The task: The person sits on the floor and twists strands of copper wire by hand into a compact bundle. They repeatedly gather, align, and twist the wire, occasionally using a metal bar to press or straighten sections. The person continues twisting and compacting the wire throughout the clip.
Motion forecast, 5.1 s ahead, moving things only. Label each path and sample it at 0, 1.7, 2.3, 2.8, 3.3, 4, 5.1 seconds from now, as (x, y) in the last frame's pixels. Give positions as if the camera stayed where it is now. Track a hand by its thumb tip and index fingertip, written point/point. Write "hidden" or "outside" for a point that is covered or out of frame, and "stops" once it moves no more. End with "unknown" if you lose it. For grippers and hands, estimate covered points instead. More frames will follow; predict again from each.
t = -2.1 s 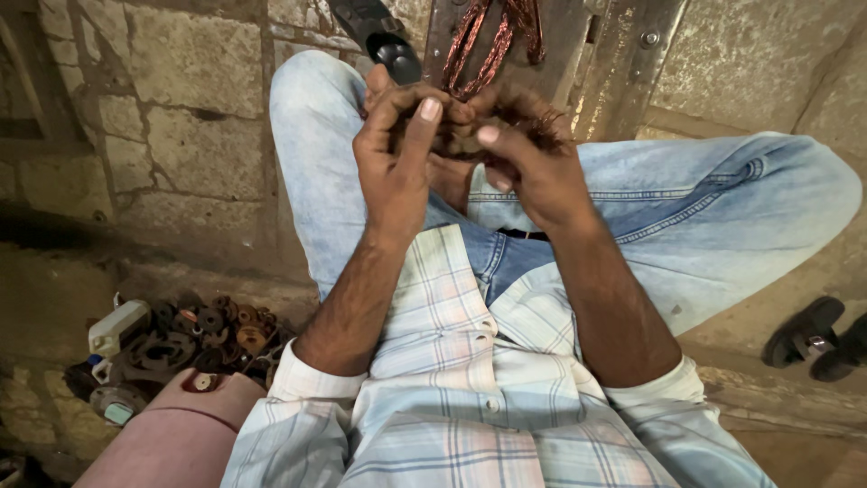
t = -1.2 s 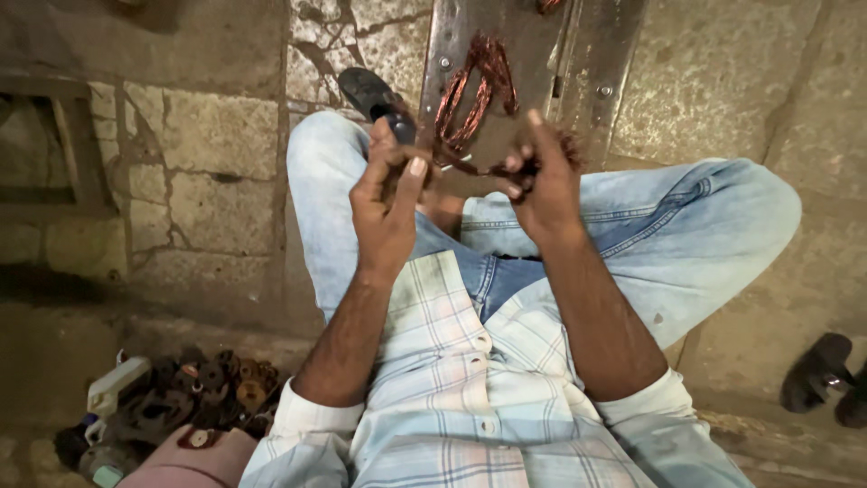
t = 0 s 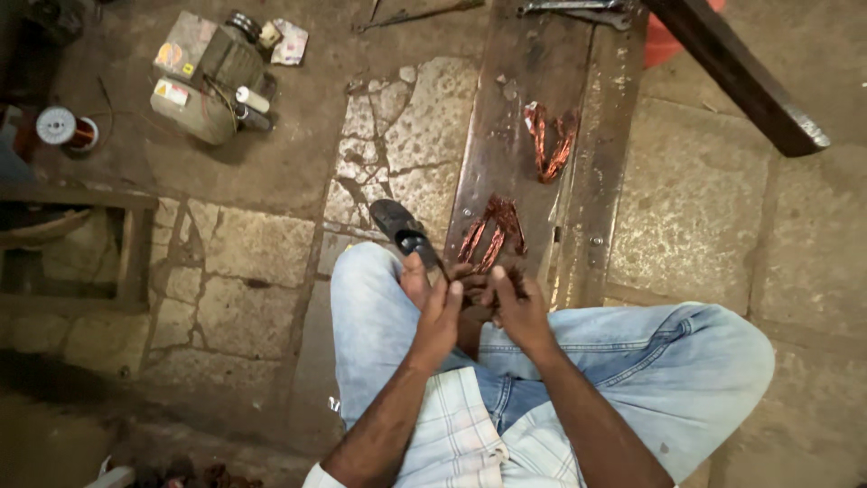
frayed dark copper wire bundle: (499, 287) (485, 272) (542, 207) (541, 201) (565, 210) stops
bent copper wire bundle: (489, 245) (489, 245) (489, 245) (489, 245) (489, 245) (487, 235) (449, 238)
left hand: (462, 285)/(466, 267) (466, 275)/(465, 248) (461, 242)/(462, 228) (459, 241)/(458, 232) (462, 240)/(456, 216) (489, 254)/(480, 231) (423, 203)/(428, 203)
right hand: (498, 274)/(491, 287) (475, 288)/(473, 248) (527, 233)/(548, 202) (525, 216)/(551, 198) (570, 236)/(590, 211) (496, 234)/(508, 218) (554, 198)/(551, 189)

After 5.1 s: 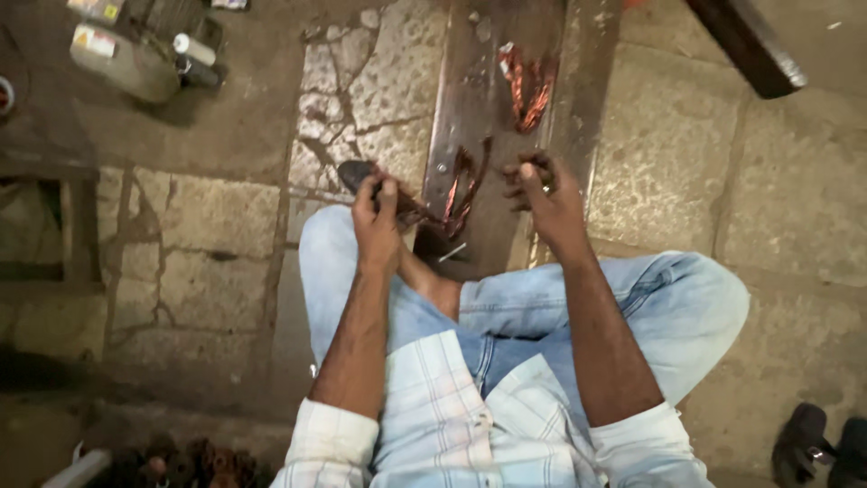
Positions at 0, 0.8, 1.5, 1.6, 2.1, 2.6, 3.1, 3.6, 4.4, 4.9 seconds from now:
bent copper wire bundle: (420, 213) (433, 220) (421, 198) (400, 185) (418, 143) (417, 164) (415, 165) (412, 165) (414, 159) (431, 146)
open-ended steel wrench: outside outside outside outside (489, 139) (497, 113) (499, 134) (493, 138) (495, 156) (490, 164)
left hand: (391, 178)/(396, 177) (398, 200)/(403, 200) (386, 179)/(389, 176) (374, 171)/(378, 168) (410, 124)/(402, 116) (395, 112)/(392, 114) (394, 111)/(389, 113) (392, 109)/(387, 108) (402, 107)/(390, 105) (432, 122)/(419, 116)
right hand: (525, 165)/(521, 155) outside outside outside (520, 178)/(526, 169) (532, 172)/(537, 160) (529, 184)/(531, 174) (521, 180)/(526, 173) (519, 190)/(525, 190) (516, 201)/(526, 201)

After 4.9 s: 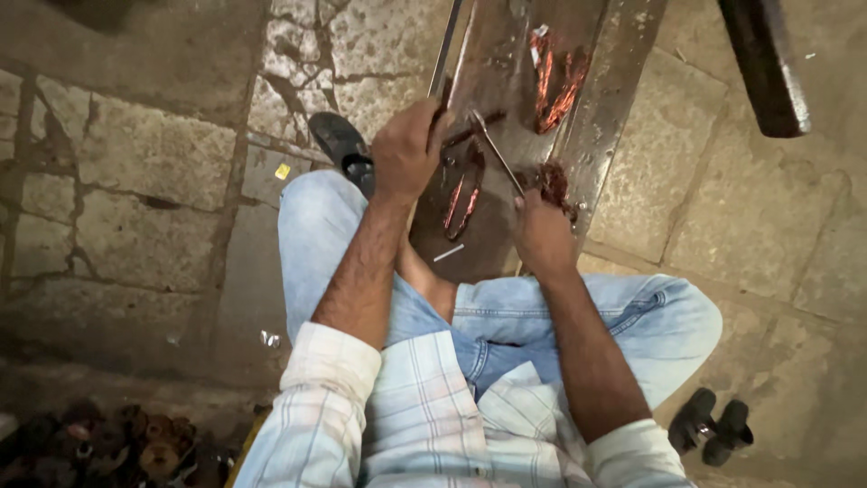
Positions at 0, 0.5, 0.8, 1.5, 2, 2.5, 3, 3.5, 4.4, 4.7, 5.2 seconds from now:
bent copper wire bundle: (451, 138) (453, 122) (454, 127) (446, 136) (445, 130) (452, 136) (448, 142) (432, 160) (424, 159) stops
open-ended steel wrench: (503, 161) (504, 150) (490, 154) (520, 146) (498, 164) (484, 168) (495, 163) (494, 167) (486, 179) (498, 176) (493, 171)
left hand: (454, 108)/(440, 99) (460, 112)/(443, 98) (457, 107)/(441, 91) (446, 104)/(431, 86) (450, 104)/(432, 94) (450, 106)/(435, 95) (447, 100)/(433, 88) (403, 86)/(406, 98) (395, 94)/(400, 101) (394, 88)/(397, 98) (393, 81)/(392, 89)
right hand: (517, 200)/(526, 201) (523, 182)/(528, 187) (510, 194)/(515, 192) (519, 190)/(526, 194) (513, 193)/(519, 199) (498, 200)/(508, 205) (509, 197)/(516, 205) (511, 199)/(519, 202) (507, 212)/(516, 209) (509, 208)/(514, 205) (519, 215)/(526, 209)

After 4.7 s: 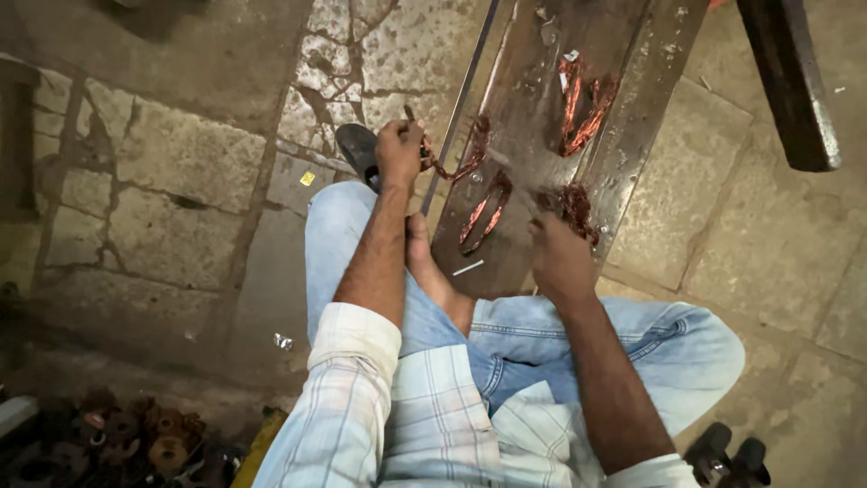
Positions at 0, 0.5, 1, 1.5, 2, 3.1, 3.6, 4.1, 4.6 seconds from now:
bent copper wire bundle: (448, 175) (446, 176) (446, 178) (444, 180) (441, 179) (437, 182) (439, 184) (417, 162) (387, 187)
open-ended steel wrench: (522, 195) (515, 190) (512, 185) (530, 167) (515, 184) (513, 197) (498, 188) (601, 150) (585, 139)
left hand: (426, 107)/(428, 116) (426, 100)/(424, 108) (427, 104)/(424, 114) (424, 104)/(420, 109) (425, 104)/(423, 112) (425, 103)/(415, 102) (423, 102)/(422, 102) (461, 124)/(461, 129) (378, 121)/(384, 129)
right hand: (531, 228)/(536, 225) (540, 235)/(547, 229) (532, 224)/(539, 219) (541, 212)/(545, 219) (527, 221)/(536, 220) (529, 219)/(534, 212) (522, 223)/(533, 224) (627, 207)/(634, 199) (618, 190)/(628, 183)

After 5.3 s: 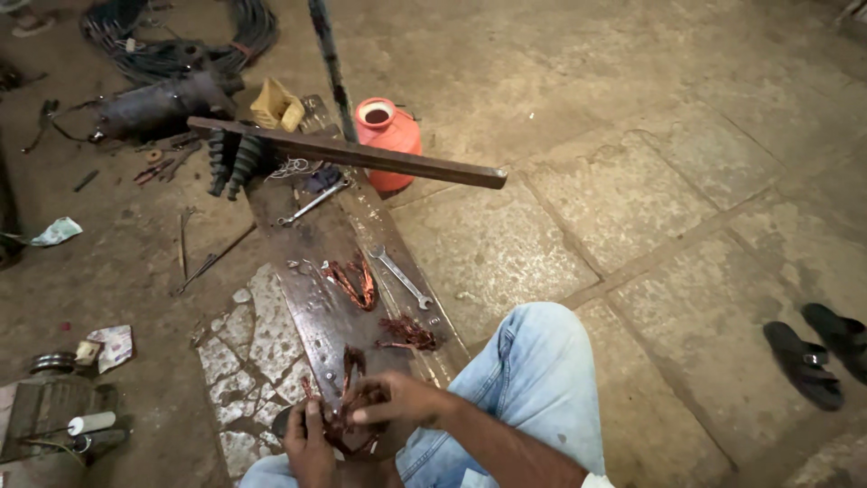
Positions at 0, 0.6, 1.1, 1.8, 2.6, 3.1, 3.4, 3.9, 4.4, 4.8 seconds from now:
bent copper wire bundle: (339, 423) (353, 411) (349, 396) (355, 384) (369, 406) (375, 402) (354, 391) (356, 391) (351, 400) (355, 400)
left hand: (310, 395)/(321, 393) (315, 388)/(322, 381) (320, 405)/(296, 401) (389, 409)/(368, 393) (388, 415)/(382, 406) (383, 403)/(386, 392) (364, 405)/(360, 405) (366, 402)/(362, 410) (356, 407)/(356, 400) (360, 410)/(362, 403)
right hand: (356, 419)/(347, 407) (361, 413)/(352, 391) (365, 380)/(360, 360) (356, 389)/(345, 361) (362, 401)/(349, 396) (365, 377)/(357, 373) (360, 402)/(344, 371) (371, 375)/(368, 366) (366, 386)/(366, 382) (369, 384)/(365, 377)

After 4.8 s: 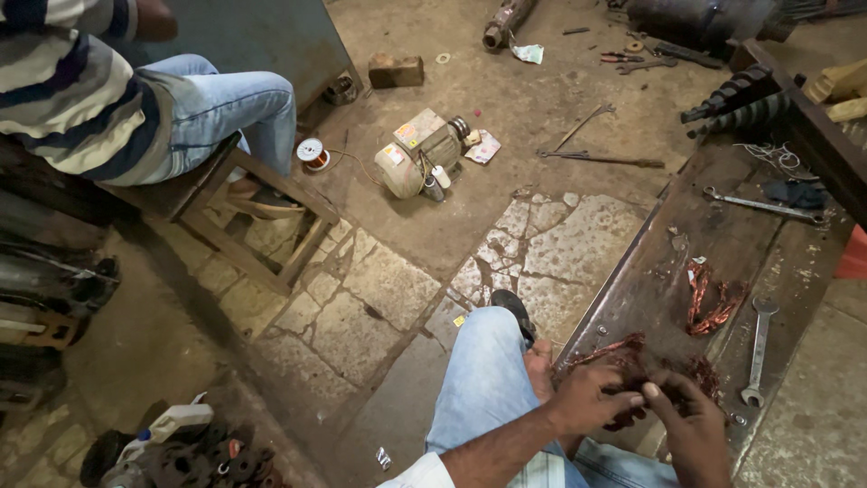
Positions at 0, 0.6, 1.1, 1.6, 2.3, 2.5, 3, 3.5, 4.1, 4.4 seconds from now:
bent copper wire bundle: (631, 384) (622, 383) (608, 375) (616, 379) (616, 381) (617, 381) (617, 380) (608, 378) stops
left hand: (640, 400)/(640, 395) (637, 403)/(636, 401) (628, 404)/(625, 397) (625, 408)/(626, 398) (631, 413)/(633, 403) (631, 413)/(634, 401) (632, 414)/(634, 405) (618, 398)/(618, 393) (628, 399)/(633, 395) (628, 401)/(632, 397)
right hand: (649, 389)/(649, 379) (666, 399)/(670, 394) (690, 402)/(683, 392) (676, 416)/(680, 408) (667, 411)/(673, 401) (667, 407)/(671, 398) (663, 406)/(669, 398) (657, 413)/(663, 401) (648, 404)/(650, 394) (651, 403)/(656, 396)

